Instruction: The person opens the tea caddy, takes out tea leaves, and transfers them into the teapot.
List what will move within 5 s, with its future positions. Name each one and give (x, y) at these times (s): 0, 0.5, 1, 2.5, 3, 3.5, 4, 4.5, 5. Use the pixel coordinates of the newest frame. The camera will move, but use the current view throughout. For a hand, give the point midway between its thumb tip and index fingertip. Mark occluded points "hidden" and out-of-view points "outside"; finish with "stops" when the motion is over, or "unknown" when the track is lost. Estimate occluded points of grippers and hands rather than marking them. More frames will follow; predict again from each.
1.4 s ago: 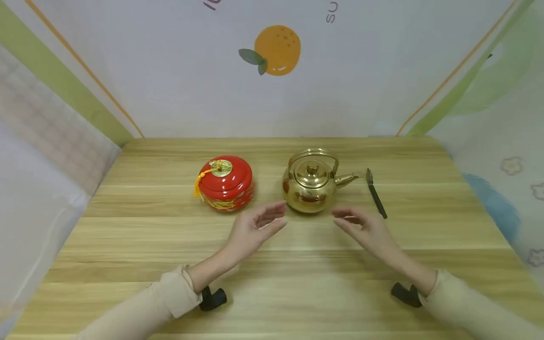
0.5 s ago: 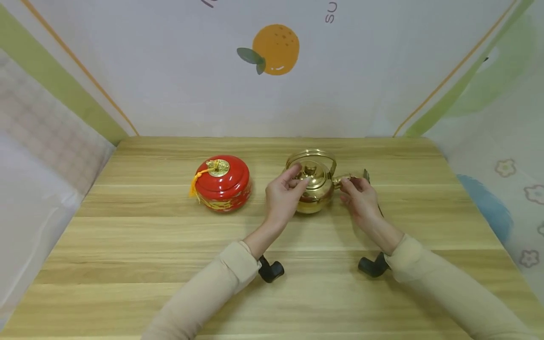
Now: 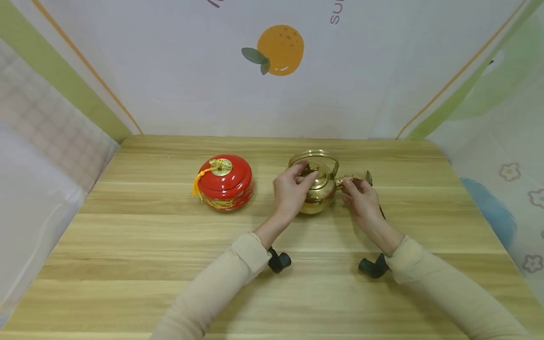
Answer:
gold teapot lid: (314, 175) (314, 174) (315, 174) (310, 227) (312, 238) (314, 244) stops
left hand: (310, 167) (310, 165) (311, 164) (308, 218) (311, 231) (313, 238) (313, 242) (313, 243) (293, 223)

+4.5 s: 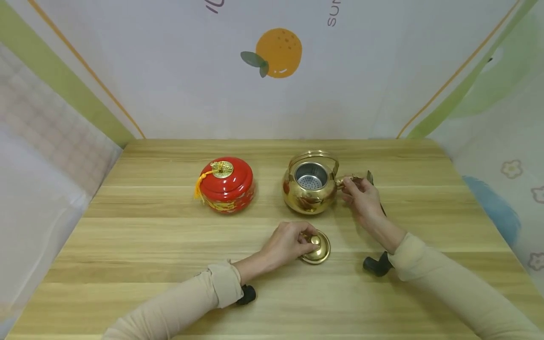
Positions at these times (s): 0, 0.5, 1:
left hand: (314, 243) (294, 223) (229, 178)
right hand: (342, 178) (350, 183) (316, 191)

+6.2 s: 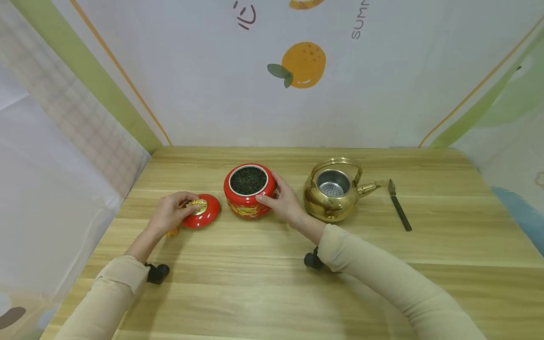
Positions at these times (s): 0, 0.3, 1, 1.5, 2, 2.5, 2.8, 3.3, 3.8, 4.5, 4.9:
dark-handled tea scoop: (399, 205) (399, 205) (399, 205) (399, 205) (399, 205) (399, 205) (398, 204) (394, 203) (401, 200) (419, 176) (391, 152)
left hand: (194, 206) (195, 207) (197, 206) (213, 189) (229, 183) (234, 182) stops
right hand: (260, 183) (260, 183) (260, 183) (268, 193) (321, 218) (401, 214) (405, 219) (404, 225) (413, 214) (431, 190) (406, 169)

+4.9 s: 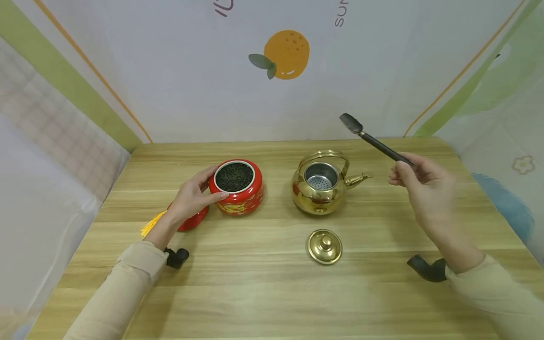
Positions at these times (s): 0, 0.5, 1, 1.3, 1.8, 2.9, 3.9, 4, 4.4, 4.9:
dark-handled tea scoop: (377, 144) (267, 171) (255, 176) (255, 175) (253, 174) (254, 179) (256, 179) (257, 179) (262, 174) (289, 174)
scoopful of dark tea leaves: hidden hidden hidden hidden hidden hidden (232, 177) (232, 176) (234, 170) (259, 167)
right hand: (392, 161) (286, 174) (265, 174) (262, 171) (257, 169) (249, 182) (256, 181) (258, 180) (267, 176) (307, 178)

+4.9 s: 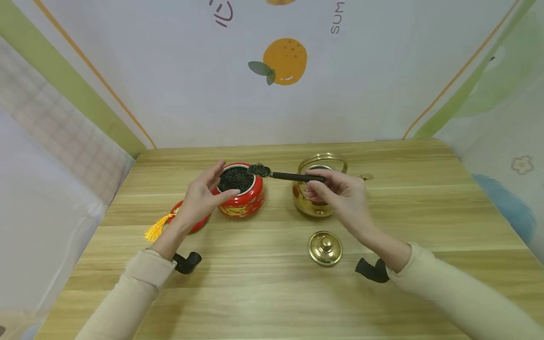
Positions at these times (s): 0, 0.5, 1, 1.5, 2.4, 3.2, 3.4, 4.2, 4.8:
dark-handled tea scoop: (287, 176) (348, 184) (358, 181) (348, 176) (345, 174) (329, 179) (310, 178) (257, 179) (253, 177)
scoopful of dark tea leaves: (258, 170) (316, 176) (329, 175) (324, 177) (319, 184) stops
left hand: (227, 176) (275, 185) (298, 184) (301, 184) (300, 184) (287, 190) (266, 196) (216, 185) (217, 185)
right hand: (305, 180) (366, 190) (375, 184) (361, 174) (356, 169) (346, 179) (327, 179) (263, 176) (252, 175)

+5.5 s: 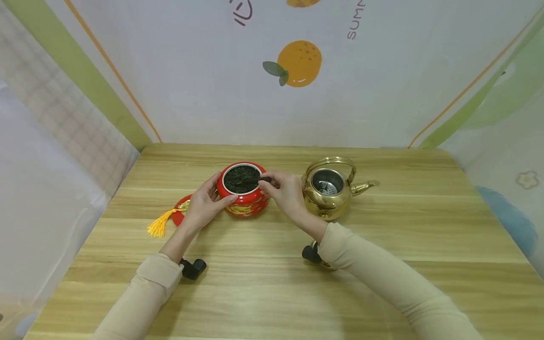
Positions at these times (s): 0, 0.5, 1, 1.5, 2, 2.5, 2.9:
dark-handled tea scoop: (259, 179) (256, 183) (257, 183) (260, 184) (261, 183) (264, 176) (267, 170)
scoopful of dark tea leaves: hidden hidden hidden hidden (240, 180) (240, 172) (242, 165)
right hand: (254, 181) (251, 185) (254, 184) (260, 186) (265, 185) (271, 178) (276, 172)

